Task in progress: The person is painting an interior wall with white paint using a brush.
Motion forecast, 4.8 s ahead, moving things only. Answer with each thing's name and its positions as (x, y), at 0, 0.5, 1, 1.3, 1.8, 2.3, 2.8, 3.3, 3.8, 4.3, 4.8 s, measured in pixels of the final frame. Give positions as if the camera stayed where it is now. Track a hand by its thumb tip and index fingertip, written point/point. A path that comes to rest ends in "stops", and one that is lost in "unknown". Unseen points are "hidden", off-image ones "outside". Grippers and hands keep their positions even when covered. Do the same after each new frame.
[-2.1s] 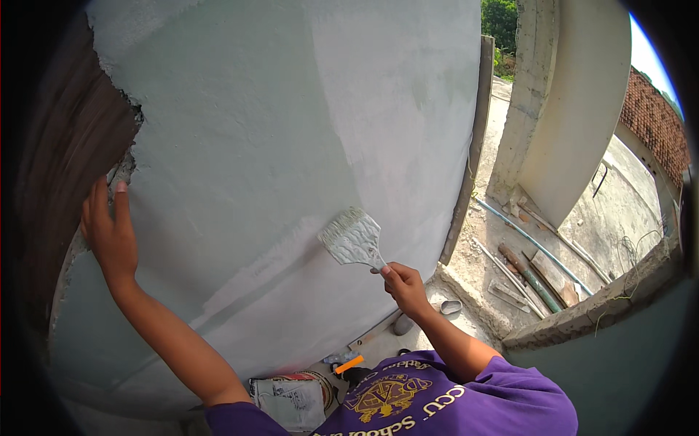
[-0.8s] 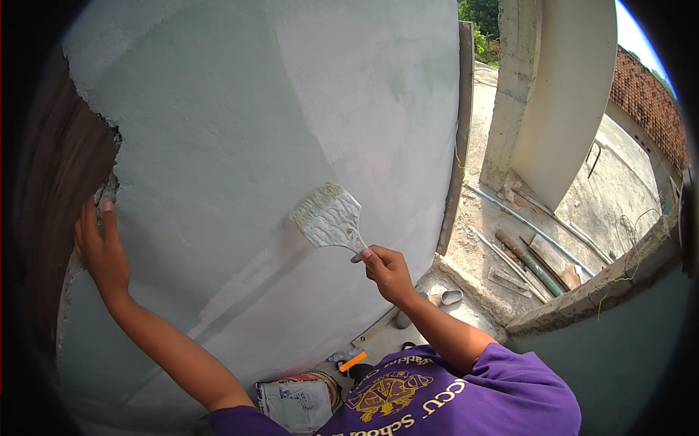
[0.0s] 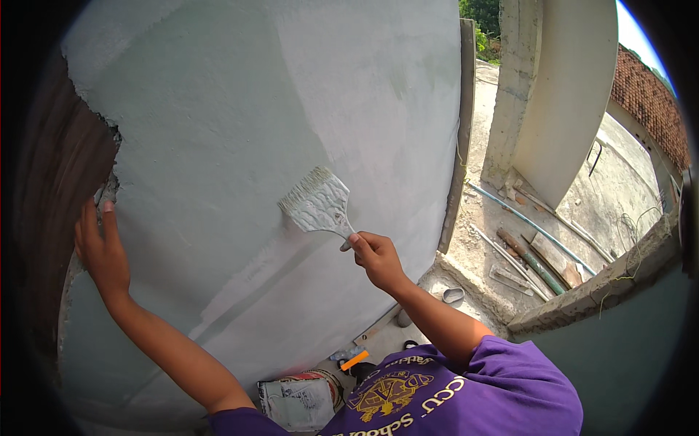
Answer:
wide paint-covered brush: (321, 207) (346, 249) (311, 193) (349, 250) (318, 188) (352, 249) (323, 189) (360, 250) (347, 227) stops
right hand: (354, 237)/(346, 251) (374, 270)/(367, 282) (352, 229)/(339, 244) (375, 273)/(369, 284) (359, 227)/(346, 241) (378, 273)/(370, 285) (364, 230)/(348, 246) (385, 272)/(377, 284) (374, 251)/(363, 265) stops

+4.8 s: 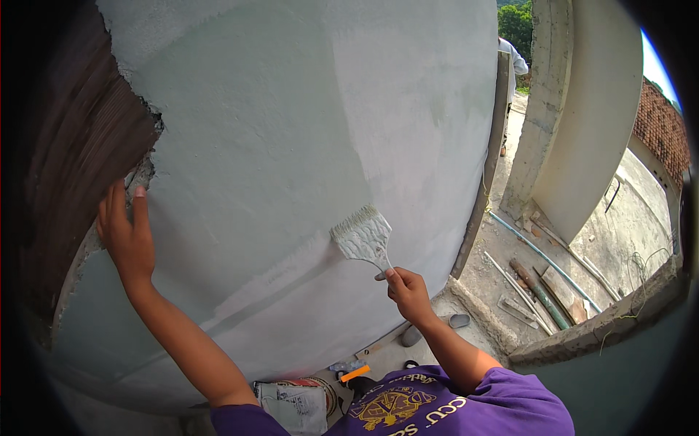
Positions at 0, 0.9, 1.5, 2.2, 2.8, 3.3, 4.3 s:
wide paint-covered brush: (367, 240) (366, 246) (363, 249) (360, 240) (359, 230) (376, 250) (362, 204)
right hand: (388, 270)/(378, 280) (394, 276)/(383, 284) (388, 280)/(378, 288) (388, 272)/(377, 278) (389, 265)/(377, 276) (403, 277)/(392, 288) (396, 244)/(380, 256)

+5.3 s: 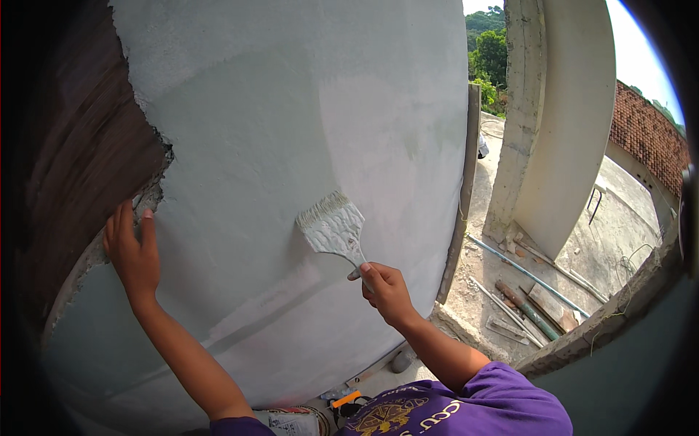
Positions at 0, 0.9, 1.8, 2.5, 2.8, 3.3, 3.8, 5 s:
wide paint-covered brush: (336, 231) (318, 190) (352, 250) (350, 248) (361, 274) (357, 278) (347, 262) (349, 274)
left hand: (144, 214)/(129, 201) (145, 212)/(130, 199) (152, 209)/(136, 198) (138, 222)/(124, 203) (107, 246)/(99, 232) stops
right hand: (365, 264)/(351, 281) (356, 227)/(338, 246) (378, 281)/(368, 294) (369, 278)/(361, 284) (380, 301)/(370, 309) (375, 304)/(367, 313) (365, 291)/(359, 300) (366, 301)/(362, 309)

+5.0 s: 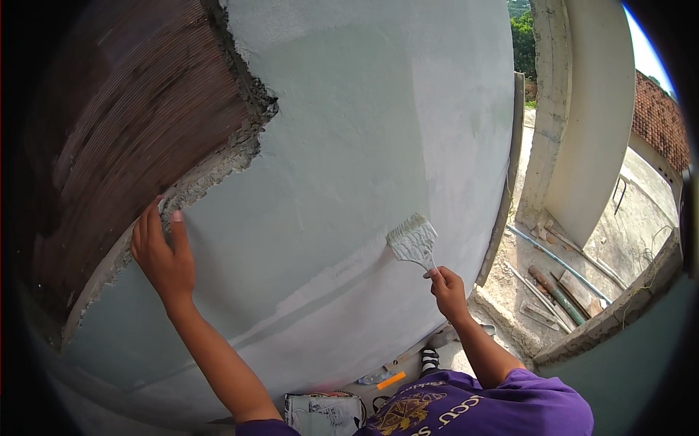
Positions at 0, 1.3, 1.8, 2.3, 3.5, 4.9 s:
left hand: (175, 214)/(158, 199) (146, 196)/(149, 198) (151, 195)/(155, 201) (149, 197)/(153, 202) (156, 189)/(160, 199) (154, 190)/(159, 198)
right hand: (432, 270)/(427, 280) (448, 262)/(440, 271) (442, 272)/(435, 281) (441, 277)/(433, 286) (440, 271)/(434, 277) (429, 278)/(429, 267)

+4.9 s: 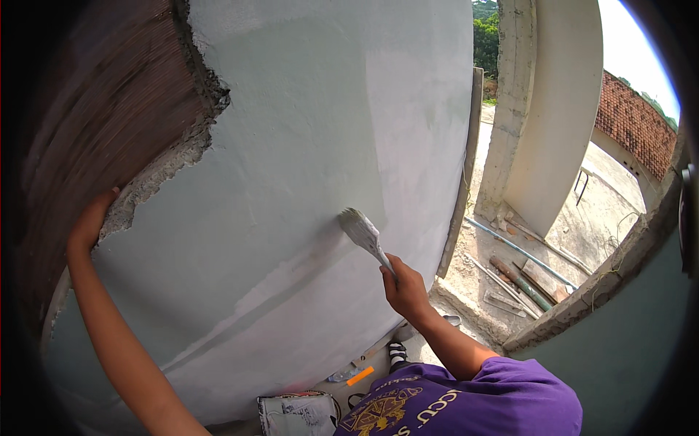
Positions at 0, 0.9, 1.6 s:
left hand: (113, 189)/(118, 198) (99, 203)/(107, 211) (123, 159)/(122, 168)
right hand: (386, 270)/(385, 258) (398, 262)/(395, 251) (395, 253)/(389, 247)

